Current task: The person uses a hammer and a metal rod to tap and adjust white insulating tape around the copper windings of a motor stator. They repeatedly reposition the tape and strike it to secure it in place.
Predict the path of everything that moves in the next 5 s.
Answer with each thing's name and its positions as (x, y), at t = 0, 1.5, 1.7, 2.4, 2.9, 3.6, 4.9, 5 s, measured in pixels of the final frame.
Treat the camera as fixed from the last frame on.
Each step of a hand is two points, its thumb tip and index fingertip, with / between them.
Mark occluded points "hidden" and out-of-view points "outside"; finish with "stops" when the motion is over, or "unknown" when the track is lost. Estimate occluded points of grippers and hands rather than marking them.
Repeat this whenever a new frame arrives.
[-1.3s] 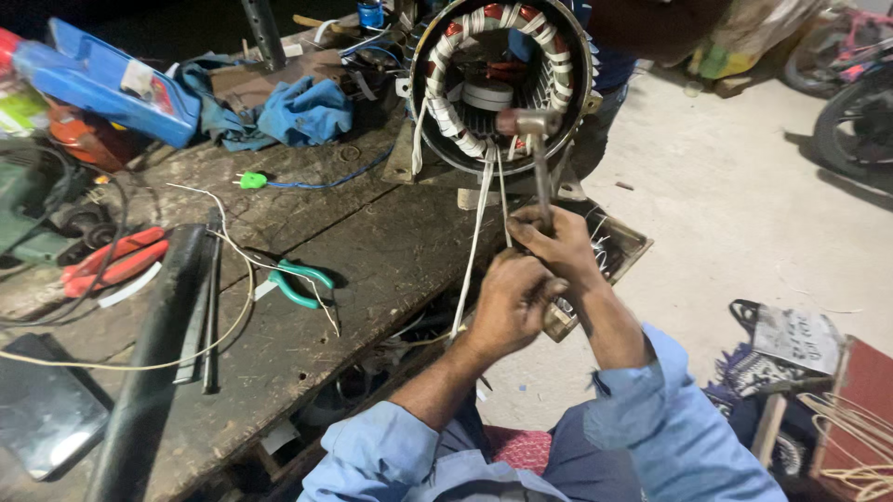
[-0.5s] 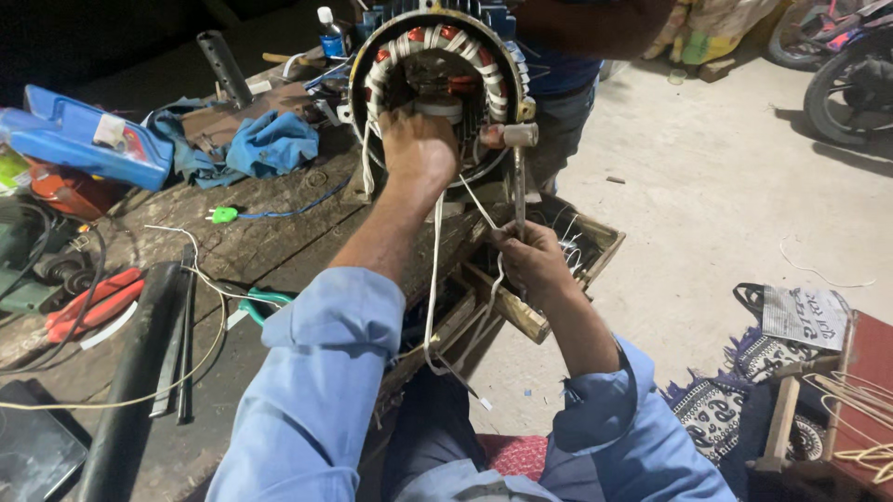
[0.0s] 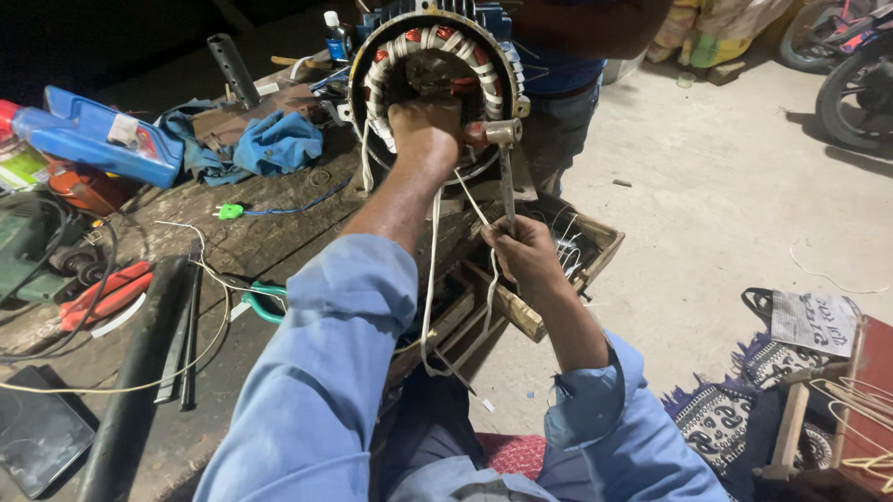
small hammer with red-tipped head: (505, 165) (511, 169) (511, 167) (506, 171) (511, 163) (482, 212) (482, 254) (482, 253)
white insulating tape strip: (477, 209) (478, 209) (478, 208) (475, 211) (476, 203) (446, 257) (450, 280) (450, 279)
left hand: (471, 139)/(441, 135) (436, 154)/(436, 155) (453, 144)/(438, 153) (447, 178)/(415, 165) (446, 249)/(435, 235) (427, 275)/(407, 248) (492, 375)/(502, 378) (495, 374)/(504, 377)
right hand: (487, 229)/(490, 236) (491, 232)/(494, 240) (491, 232)/(494, 241) (487, 239)/(490, 244) (494, 241)/(493, 237) (482, 278)/(481, 274) (480, 306)/(488, 310) (481, 307)/(488, 310)

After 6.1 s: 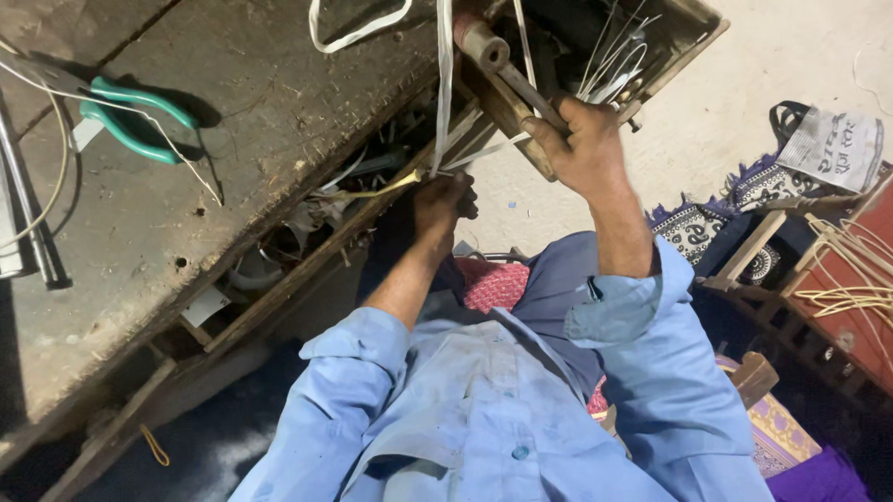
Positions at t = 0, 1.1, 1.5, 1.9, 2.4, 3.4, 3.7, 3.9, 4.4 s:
small hammer with red-tipped head: (513, 78) (507, 154) (671, 145) (554, 117) (513, 233) (495, 201) (433, 215) (531, 223) (520, 206)
white insulating tape strip: (445, 91) (516, 26) (551, 41) (506, 93) (471, 81) (446, 77) (455, 74) (433, 92) (456, 92)
left hand: (462, 178)/(469, 188) (484, 254)/(468, 223) outside outside (419, 25)/outside (396, 32)/(420, 5) (409, 36)/outside (401, 39)/(425, 5) (408, 40)/(427, 7)
right hand: (529, 123)/(546, 124) (537, 180)/(551, 176) (585, 198)/(581, 204) (519, 197)/(514, 197) (515, 272)/(505, 288) (481, 240)/(479, 259) (456, 251)/(452, 275) (508, 246)/(493, 267) (506, 231)/(488, 252)

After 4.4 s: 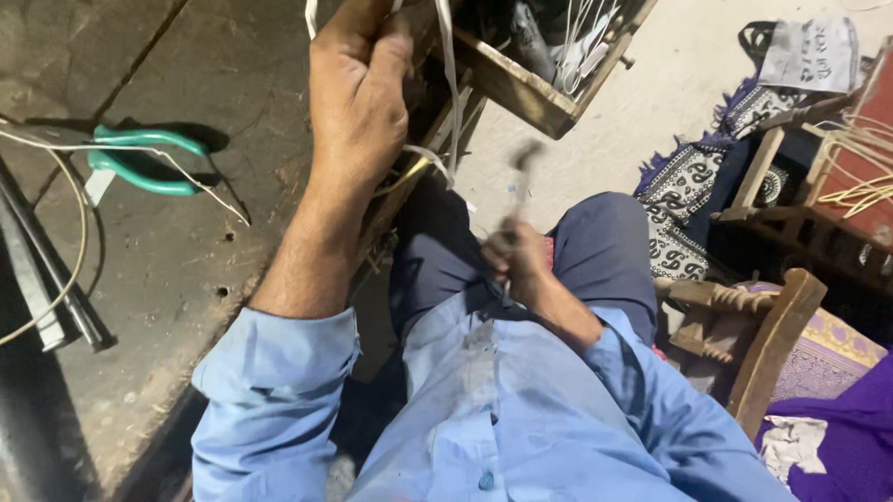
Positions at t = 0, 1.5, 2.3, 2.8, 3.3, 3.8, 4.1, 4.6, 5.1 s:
small hammer with red-tipped head: (522, 184) (500, 180) outside outside outside outside outside outside outside
white insulating tape strip: (452, 77) (444, 73) (464, 40) outside (457, 23) (427, 95) (431, 56) (418, 30) (419, 43)
left hand: (395, 35)/outside (365, 39)/outside (490, 191)/(491, 175) (511, 210)/(495, 179) outside (427, 331)/(431, 296) outside (452, 215)/(450, 182) outside
right hand: (514, 211)/(501, 236) (472, 218)/(472, 239) (491, 63)/(490, 48) outside outside outside outside outside outside

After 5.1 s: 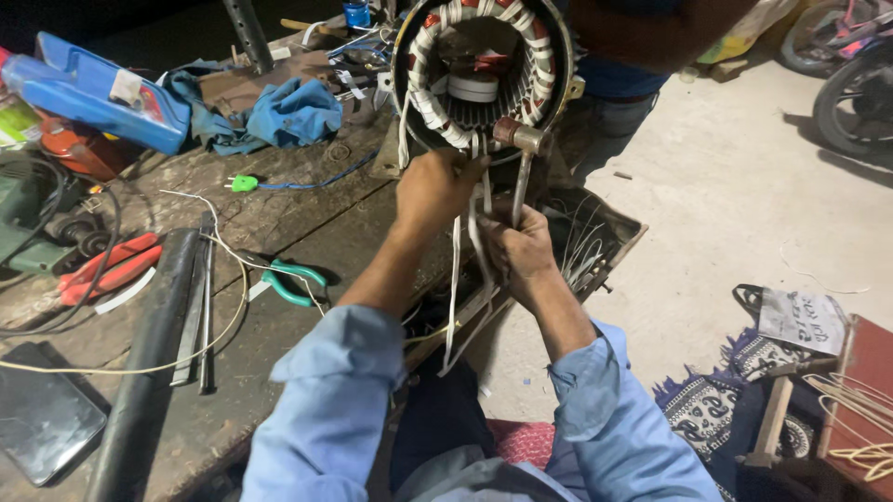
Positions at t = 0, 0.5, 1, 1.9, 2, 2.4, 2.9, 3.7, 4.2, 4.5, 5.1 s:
small hammer with red-tipped head: (526, 165) (494, 153) (495, 166) (497, 155) (494, 147) (491, 127) (498, 41) (516, 66) (497, 126) (490, 128) (540, 110)
white insulating tape strip: (467, 244) (458, 235) (447, 216) (450, 189) (449, 192) (452, 204) (450, 197) (452, 208) (449, 214) (447, 212) (460, 216)
left hand: (484, 162)/(467, 172) (459, 233)/(464, 235) (437, 261)/(435, 268) (450, 228)/(450, 229) (452, 234)/(452, 233) (464, 252)/(462, 249) (459, 251)/(458, 250) (465, 263)/(464, 260) (467, 263)/(466, 260) (467, 261)/(467, 256) (482, 267)/(480, 264)
right hand: (483, 221)/(486, 217) (473, 219)/(466, 199) (504, 200)/(481, 212) (508, 197)/(494, 212) (508, 184)/(497, 206) (523, 151)/(516, 177) (519, 115)/(515, 139) (544, 121)/(540, 148) (532, 143)/(545, 169) (518, 146)/(529, 176) (547, 170)/(525, 200)

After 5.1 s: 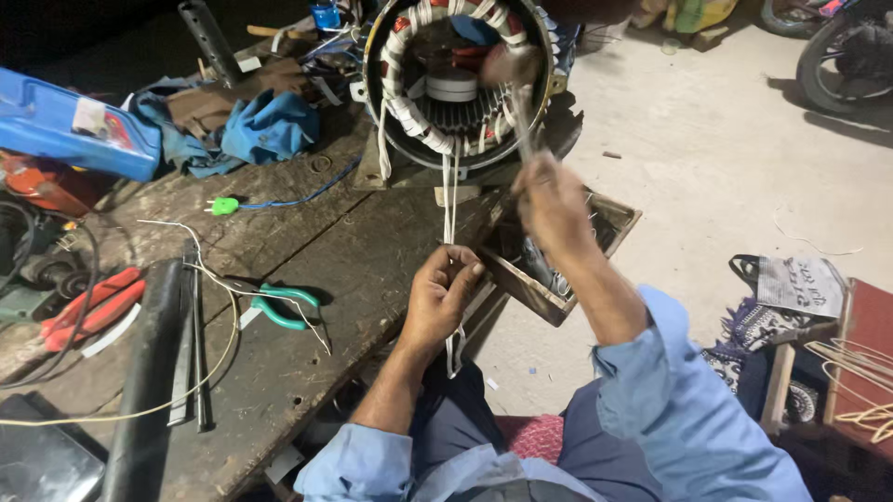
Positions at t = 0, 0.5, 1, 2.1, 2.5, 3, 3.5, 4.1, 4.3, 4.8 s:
small hammer with red-tipped head: (519, 100) (494, 148) (553, 158) (547, 168) (525, 168) (485, 169) (486, 157) (456, 136) (454, 137) (502, 161)
white insulating tape strip: (451, 216) (458, 217) (492, 198) (482, 197) (441, 216) (303, 251) (267, 269) (275, 262) (261, 265) (265, 257)
left hand: (479, 266)/(476, 262) (538, 274)/(530, 270) (431, 145)/(425, 145) (432, 137)/(428, 135) (402, 281)/(392, 257) (71, 278)/(64, 279) (442, 155)/(410, 162) (371, 282)/(382, 288) (381, 279)/(405, 290) (378, 335)/(384, 345)
right hand: (533, 161)/(514, 193) (477, 213)/(475, 217) (520, 227)/(519, 233) (508, 232)/(510, 238) (490, 236)/(489, 236) (456, 245)/(448, 230) (452, 234)/(442, 213) (429, 192)/(432, 168) (421, 199)/(432, 151) (485, 211)/(465, 227)

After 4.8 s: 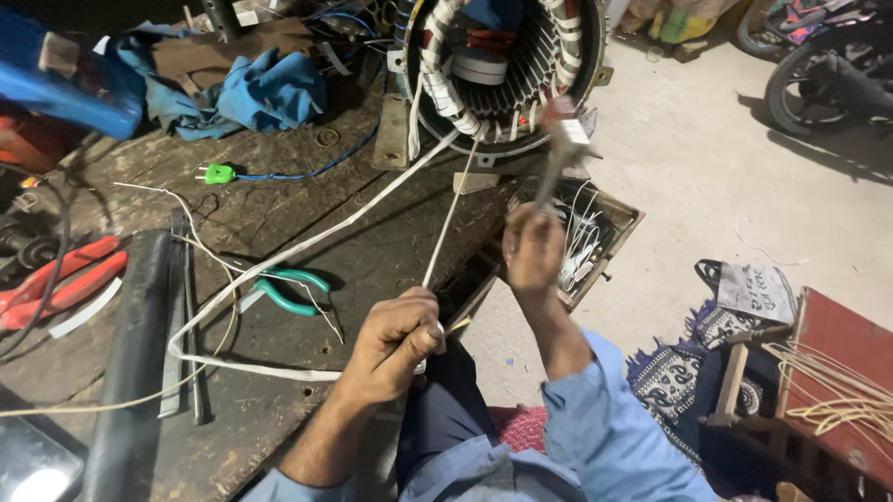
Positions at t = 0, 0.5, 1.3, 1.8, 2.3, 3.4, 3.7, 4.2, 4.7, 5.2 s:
small hammer with red-tipped head: (555, 160) (512, 170) (649, 57) (542, 120) (524, 122) (768, 314) (841, 371) (707, 343) (677, 348) (671, 345)
white insulating tape strip: (314, 241) (311, 232) (327, 218) (329, 221) (331, 235) (687, 251) (619, 279) (532, 293) (529, 280) (524, 246)
left hand: (439, 337)/(433, 346) (418, 336)/(414, 355) (463, 352)/(433, 354) (467, 361)/(429, 359) (468, 363)/(433, 360) (437, 184)/(432, 173) (444, 133)/(421, 142) (452, 135)/(462, 135) (481, 194)/(476, 159) (464, 154)/(466, 146)
right hand: (532, 210)/(504, 224) (538, 209)/(523, 218) (635, 133)/(612, 154) (627, 115)/(608, 146) (561, 174)/(549, 198) (845, 358)/(836, 375) (756, 375)/(743, 387) (639, 385)/(639, 391) (608, 389)/(600, 386) (648, 327)/(642, 306)

